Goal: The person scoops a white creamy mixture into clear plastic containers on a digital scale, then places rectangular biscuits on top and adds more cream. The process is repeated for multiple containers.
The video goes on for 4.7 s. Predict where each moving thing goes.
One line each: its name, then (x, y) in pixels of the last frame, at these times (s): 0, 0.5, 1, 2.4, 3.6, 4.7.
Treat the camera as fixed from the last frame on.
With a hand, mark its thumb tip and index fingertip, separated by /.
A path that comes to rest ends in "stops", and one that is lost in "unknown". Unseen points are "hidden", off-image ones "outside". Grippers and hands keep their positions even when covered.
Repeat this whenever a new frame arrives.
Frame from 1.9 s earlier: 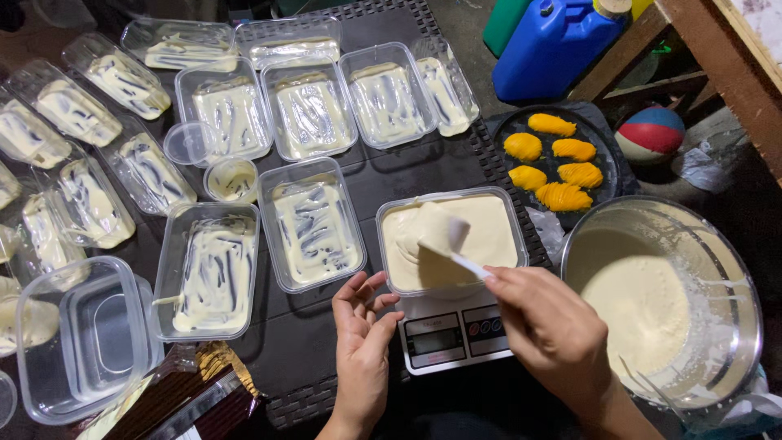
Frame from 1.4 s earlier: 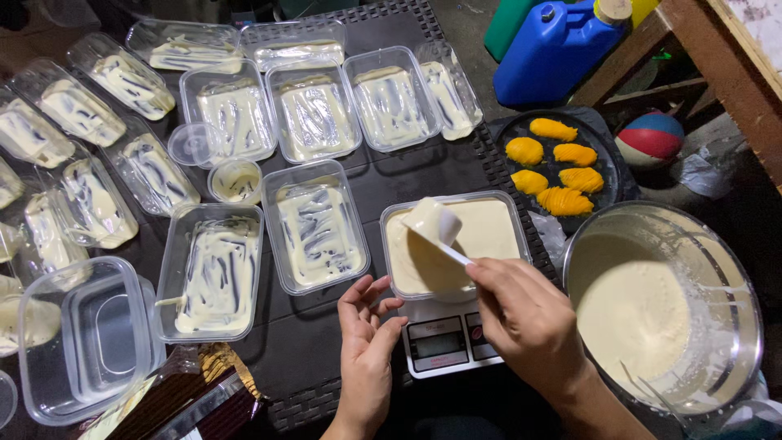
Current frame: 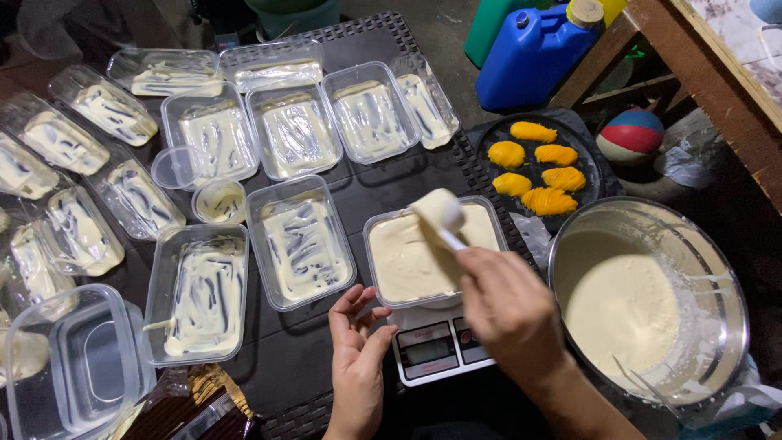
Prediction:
white plastic measuring scoop: (440, 214) (424, 242) (489, 240) (501, 237) (514, 227) (562, 314)
left hand: (388, 330)/(362, 287) (388, 329)/(363, 288) (390, 329)/(364, 287) (389, 331)/(363, 287) (414, 343)/(422, 294) (542, 364)/(548, 331)
right hand: (468, 274)/(467, 253) (453, 302)/(453, 279) (520, 298)/(520, 279) (531, 298)/(534, 280) (576, 257)/(572, 246) (569, 312)/(565, 304)

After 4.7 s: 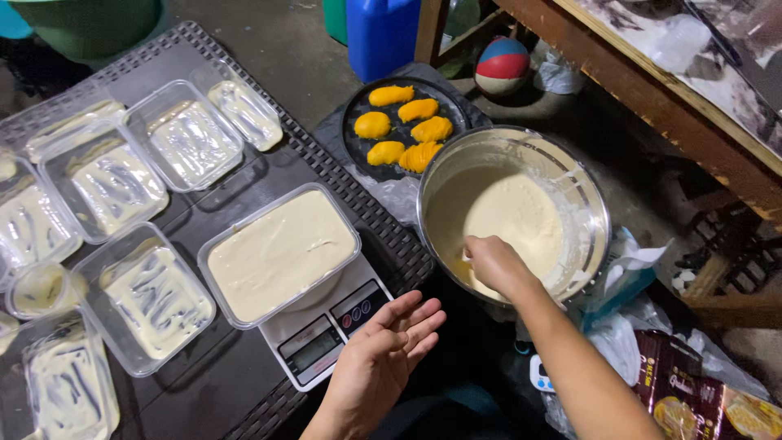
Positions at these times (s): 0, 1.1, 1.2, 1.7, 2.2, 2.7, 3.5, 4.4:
white plastic measuring scoop: (459, 264) hidden hidden hidden hidden (428, 324) stops
clear rectangular container full of cream: (280, 255) (280, 255) (280, 255) (286, 256) (245, 343) (205, 417) (186, 421) (160, 423)
clear rectangular container with thin cream layer: (144, 297) (144, 297) (144, 297) (144, 297) (144, 297) (144, 297) (144, 297) (160, 275)
left hand: (406, 332)/(421, 294) (238, 362)/(250, 347) (198, 356)/(211, 340) (208, 290)/(218, 273) (150, 399)/(174, 369) outside (153, 430)/outside outside
right hand: (471, 258)/(468, 251) (397, 251)/(390, 238) (376, 237)/(369, 226) (347, 213)/(341, 210) (312, 272)/(305, 273) (292, 347)/(283, 333) (267, 361)/(262, 344) (207, 281)/(205, 254)

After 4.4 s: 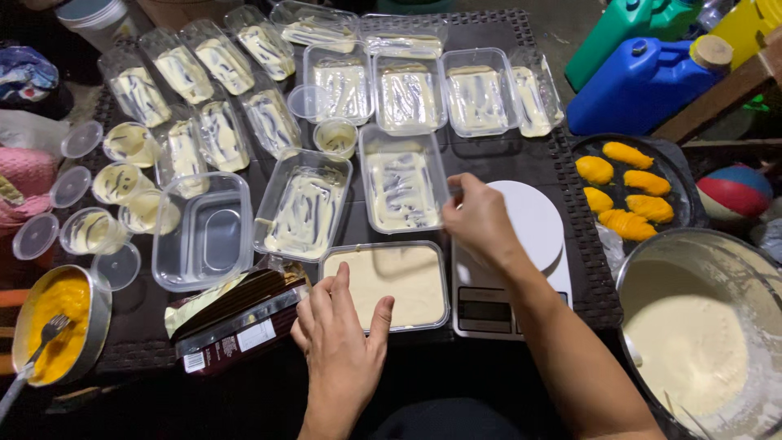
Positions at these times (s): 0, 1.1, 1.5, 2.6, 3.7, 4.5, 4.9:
white plastic measuring scoop: (632, 350) (632, 350) (632, 350) (632, 350) (632, 350) (632, 350) (622, 326)
clear rectangular container with thin cream layer: (404, 178) (510, 221) (528, 210) stops
stack of rectangular graham biscuits: hidden hidden hidden hidden (451, 313) (640, 382) (646, 364)
left hand: (389, 302)/(340, 267) (480, 316)/(480, 288) (319, 369)/(311, 354) (262, 348)/(258, 323) (441, 308)/(395, 237) (649, 363)/(618, 297) (660, 350)/(626, 290)
right hand: (448, 204)/(451, 184) (585, 275)/(587, 250) (379, 330)/(353, 326) (271, 285)/(269, 279) (479, 360)/(488, 331) (735, 379)/(735, 376) (635, 324)/(623, 321)

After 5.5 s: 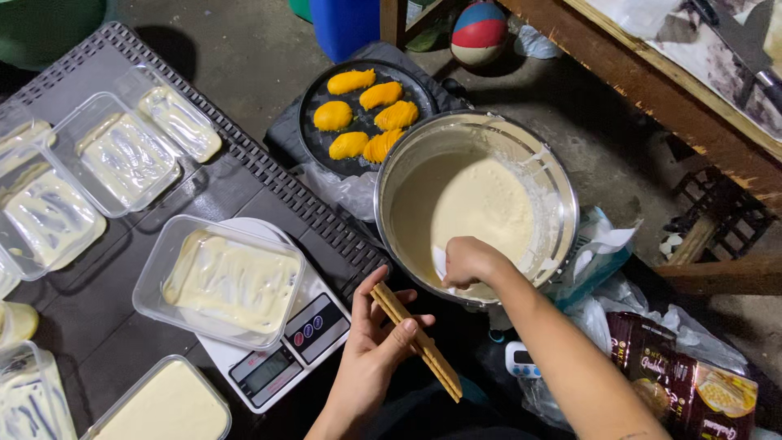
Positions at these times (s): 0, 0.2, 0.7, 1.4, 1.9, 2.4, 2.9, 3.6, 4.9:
white plastic measuring scoop: (440, 262) (439, 262) (444, 256) (428, 251) (440, 253) (440, 261) (450, 268) (449, 266) (439, 268)
clear rectangular container with thin cream layer: (221, 282) (221, 282) (221, 282) (221, 282) (221, 282) (241, 283) (244, 307) (238, 279) (224, 286)
stack of rectangular graham biscuits: (417, 341) (417, 340) (415, 341) (414, 354) (245, 394) (318, 362) (340, 333) (341, 313) (278, 351)
left hand: (411, 322)/(385, 268) (412, 321)/(385, 268) (410, 320)/(382, 269) (411, 335)/(381, 278) outside/(232, 353) (309, 418)/(286, 342) (330, 383)/(317, 322) (348, 361)/(317, 296) (287, 385)/(253, 323)
right hand: (450, 284)/(460, 281) (456, 283)/(464, 281) (466, 271)/(468, 264) (472, 251)/(466, 247) (476, 254)/(476, 249) (456, 261)/(458, 258) (467, 272)/(462, 266) (462, 272)/(455, 267) (382, 344)/(350, 325)

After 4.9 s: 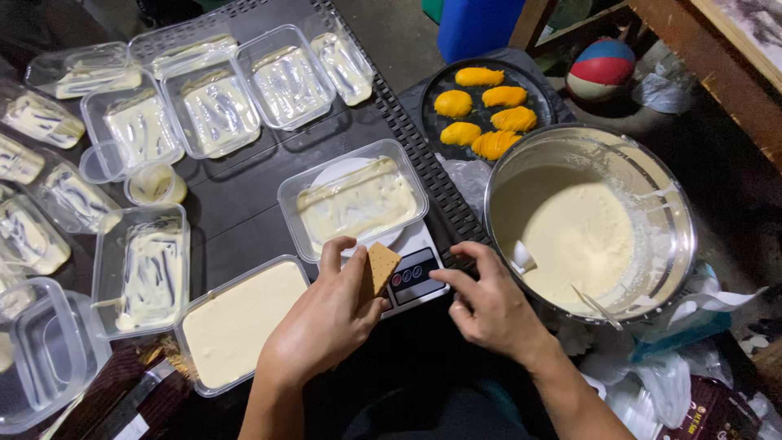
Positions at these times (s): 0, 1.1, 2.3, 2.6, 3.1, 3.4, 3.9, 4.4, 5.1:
white plastic measuring scoop: (520, 257) (520, 257) (520, 257) (520, 257) (501, 253) (509, 254) (513, 261) (500, 237) (550, 196)
stack of rectangular graham biscuits: (378, 271) (333, 297) outside (349, 359) (446, 315) (427, 306) (423, 308) (429, 315) (407, 321)
left hand: (382, 301)/(359, 243) (336, 336)/(323, 267) (196, 431)/(170, 380) (344, 337)/(328, 284) (446, 299)/(431, 250) (428, 295)/(407, 246) (424, 300)/(401, 250) (428, 305)/(407, 255) (396, 302)/(370, 255)
right hand: (460, 299)/(438, 273) (444, 299)/(423, 278) (302, 386)/(295, 367) (558, 263)/(539, 247) (510, 277)/(497, 264) (515, 272)/(517, 261) (551, 270)/(547, 269) (547, 252)/(537, 250) (599, 237)/(585, 230)

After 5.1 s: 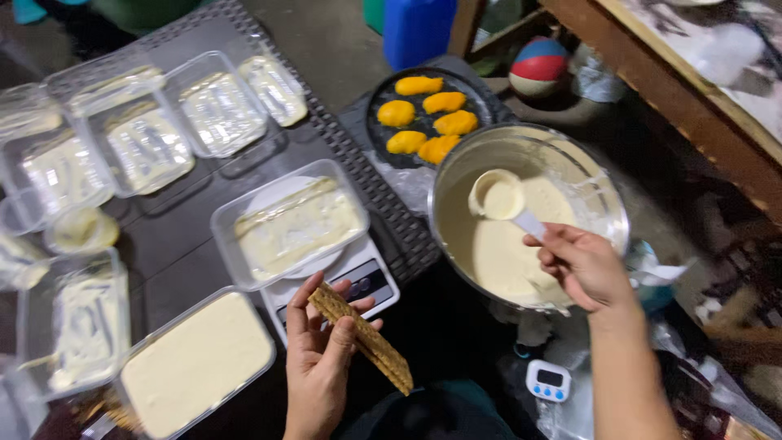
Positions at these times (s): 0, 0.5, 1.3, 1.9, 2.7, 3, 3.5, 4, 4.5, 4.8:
white plastic measuring scoop: (500, 197) (291, 213) (287, 200) (303, 195) (300, 190) (283, 200) (288, 199) (300, 186) (328, 172) (426, 131)
stack of rectangular graham biscuits: (360, 339) (259, 373) (238, 373) (244, 377) (243, 374) (242, 374) (243, 374) (243, 375) (261, 370) (292, 359)
left hand: (347, 320)/(319, 274) (227, 363)/(197, 328) (213, 364)/(179, 332) (219, 365)/(188, 332) (218, 363)/(188, 330) (218, 362)/(189, 329) (219, 361)/(191, 326) (220, 362)/(191, 328) (244, 355)/(215, 316) (280, 342)/(251, 300)
right hand: (547, 233)/(535, 227) (365, 243)/(359, 233) (351, 236)/(349, 222) (365, 223)/(359, 211) (364, 224)/(361, 211) (351, 244)/(352, 223) (354, 237)/(357, 218) (367, 228)/(370, 209) (411, 199)/(395, 198) (513, 183)/(496, 176)

